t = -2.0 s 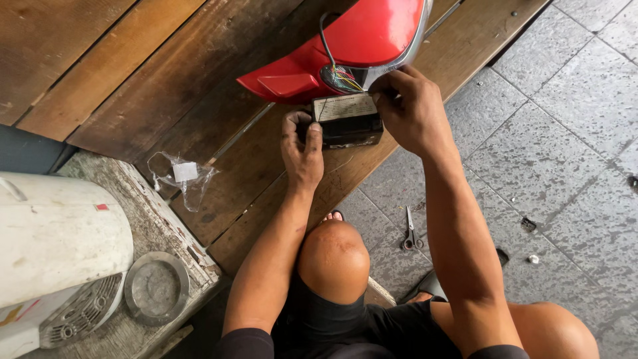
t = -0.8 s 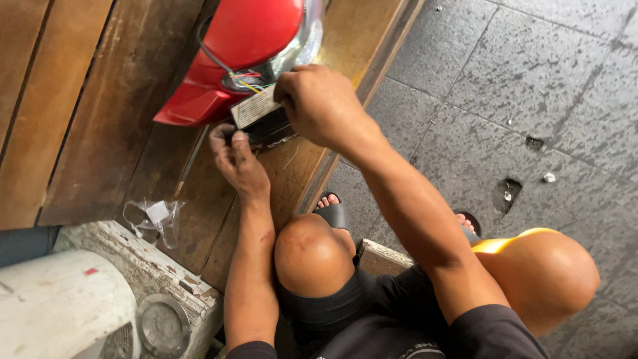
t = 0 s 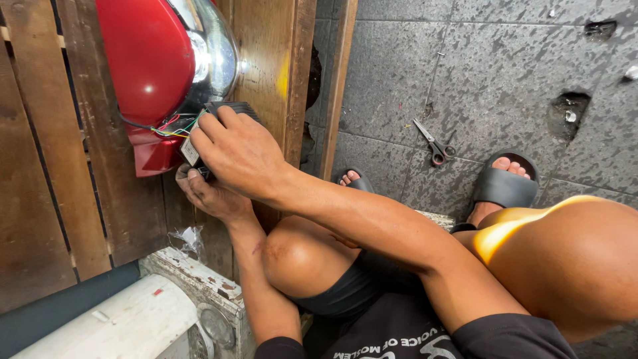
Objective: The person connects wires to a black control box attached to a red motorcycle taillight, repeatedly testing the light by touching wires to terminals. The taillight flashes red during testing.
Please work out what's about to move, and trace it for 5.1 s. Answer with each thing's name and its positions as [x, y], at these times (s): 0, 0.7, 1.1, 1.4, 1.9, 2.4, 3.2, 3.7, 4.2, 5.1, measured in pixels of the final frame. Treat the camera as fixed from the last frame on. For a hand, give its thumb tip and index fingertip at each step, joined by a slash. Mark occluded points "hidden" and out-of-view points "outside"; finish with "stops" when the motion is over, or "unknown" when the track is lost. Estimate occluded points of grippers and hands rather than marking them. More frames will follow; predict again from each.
yellow wire: [173, 134] [175, 136] [172, 139] [172, 139] [159, 141] [135, 146] [106, 154] [112, 151] [115, 160] [131, 144]
left hand: [187, 174]/[197, 161] [189, 176]/[199, 161] [185, 178]/[193, 163] [186, 176]/[193, 162] [177, 176]/[183, 163] [168, 171]/[170, 166] [142, 179]/[144, 176] [142, 178]/[144, 175] [158, 179]/[159, 176] [156, 178]/[155, 175]
right hand: [206, 154]/[206, 141] [208, 156]/[208, 141] [206, 158]/[204, 142] [206, 158]/[205, 144] [202, 158]/[196, 144] [175, 154]/[159, 148] [132, 159]/[122, 158] [136, 155]/[129, 154] [148, 165]/[132, 162] [155, 150]/[150, 144]

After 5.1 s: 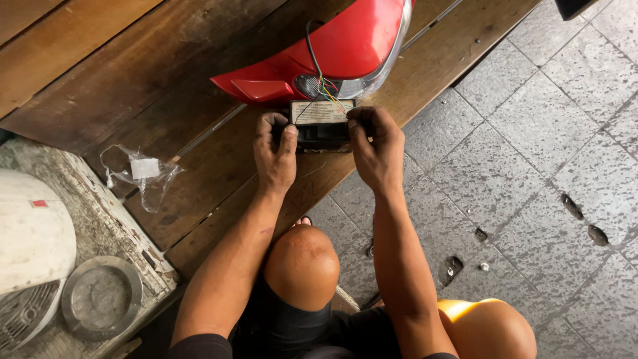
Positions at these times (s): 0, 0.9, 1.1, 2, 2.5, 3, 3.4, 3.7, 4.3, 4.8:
yellow wire: [336, 101] [334, 101] [332, 99] [334, 100] [336, 103] [338, 101] [337, 101] [339, 101] [339, 102] [319, 97]
right hand: [353, 123]/[352, 115] [359, 131]/[357, 117] [358, 132]/[357, 119] [357, 131]/[358, 114] [359, 136]/[352, 117] [360, 137]/[353, 119] [360, 136]/[354, 117] [360, 133]/[356, 117] [363, 135]/[366, 118] [363, 134]/[366, 120]

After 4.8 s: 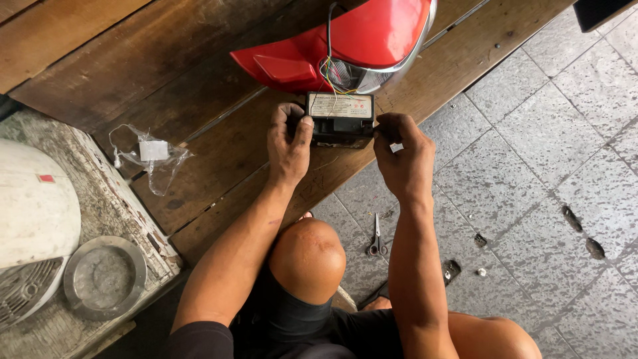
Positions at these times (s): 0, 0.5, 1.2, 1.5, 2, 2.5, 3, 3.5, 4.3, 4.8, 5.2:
right hand: [379, 132]/[383, 118] [541, 212]/[498, 210] [544, 349]/[524, 347] [563, 292]/[542, 281] [369, 154]/[411, 106] [372, 146]/[398, 103] [375, 135]/[398, 101] [375, 134]/[393, 99] [394, 117]/[398, 80] [406, 122]/[396, 97] [425, 104]/[437, 60]

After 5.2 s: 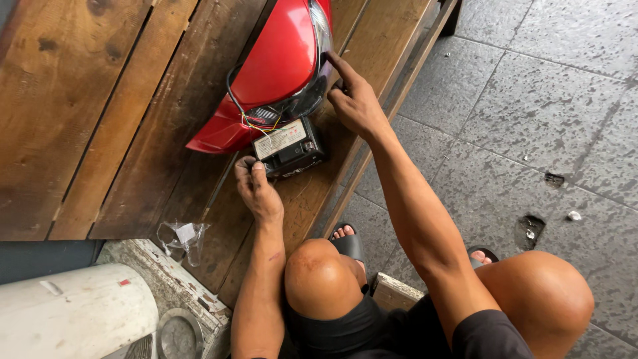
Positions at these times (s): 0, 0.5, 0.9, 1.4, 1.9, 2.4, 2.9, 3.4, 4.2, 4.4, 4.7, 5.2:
right hand: [335, 93]/[326, 50] [332, 112]/[314, 78] [333, 111]/[325, 77] [332, 111]/[327, 86] [332, 114]/[325, 84] [329, 117]/[324, 83] [329, 119]/[322, 82] [326, 118]/[323, 78] [373, 165]/[363, 172] outside/[467, 341] outside/[444, 347] [456, 282]/[457, 314]

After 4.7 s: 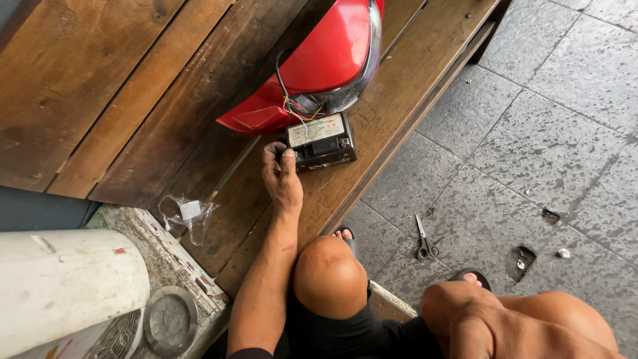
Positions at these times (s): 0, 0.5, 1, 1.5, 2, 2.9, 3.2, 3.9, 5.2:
red wire: [296, 105] [296, 105] [296, 105] [303, 103] [310, 101] [326, 117] [329, 118] [325, 120] [325, 130]
left hand: [289, 152]/[288, 150] [291, 151]/[290, 149] [289, 148]/[286, 146] [279, 146]/[277, 140] [278, 147]/[276, 146] [282, 148]/[281, 149] [285, 150]/[285, 151] [286, 152]/[285, 151] [308, 156]/[307, 147]
right hand: outside [590, 310]/[558, 342] [367, 156]/[359, 157] [278, 107]/[280, 91] [322, 111]/[327, 108] [347, 132]/[346, 130] [350, 138]/[349, 137] [349, 140]/[348, 133] [385, 155]/[389, 142]

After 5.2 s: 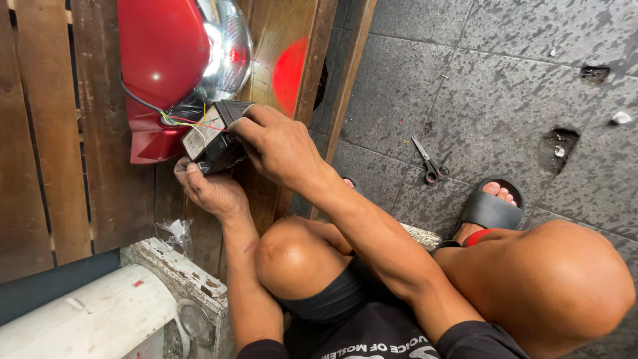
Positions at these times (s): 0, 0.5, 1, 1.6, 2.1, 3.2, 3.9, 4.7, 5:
red wire: [204, 125] [207, 121] [199, 125] [199, 125] [200, 125] [198, 96] stops
left hand: [189, 167]/[190, 155] [196, 150]/[198, 136] [196, 156]/[199, 141] [199, 155]/[198, 135] [196, 152]/[197, 135] [180, 154]/[181, 148] [172, 157]/[171, 155] [173, 165]/[175, 163] [167, 162]/[168, 160]
right hand: [243, 143]/[233, 129] [260, 124]/[254, 109] [253, 133]/[253, 120] [254, 129]/[251, 115] [253, 127]/[251, 113] [214, 117]/[213, 110] [165, 98]/[166, 92] [200, 112]/[159, 99] [191, 93]/[152, 58]

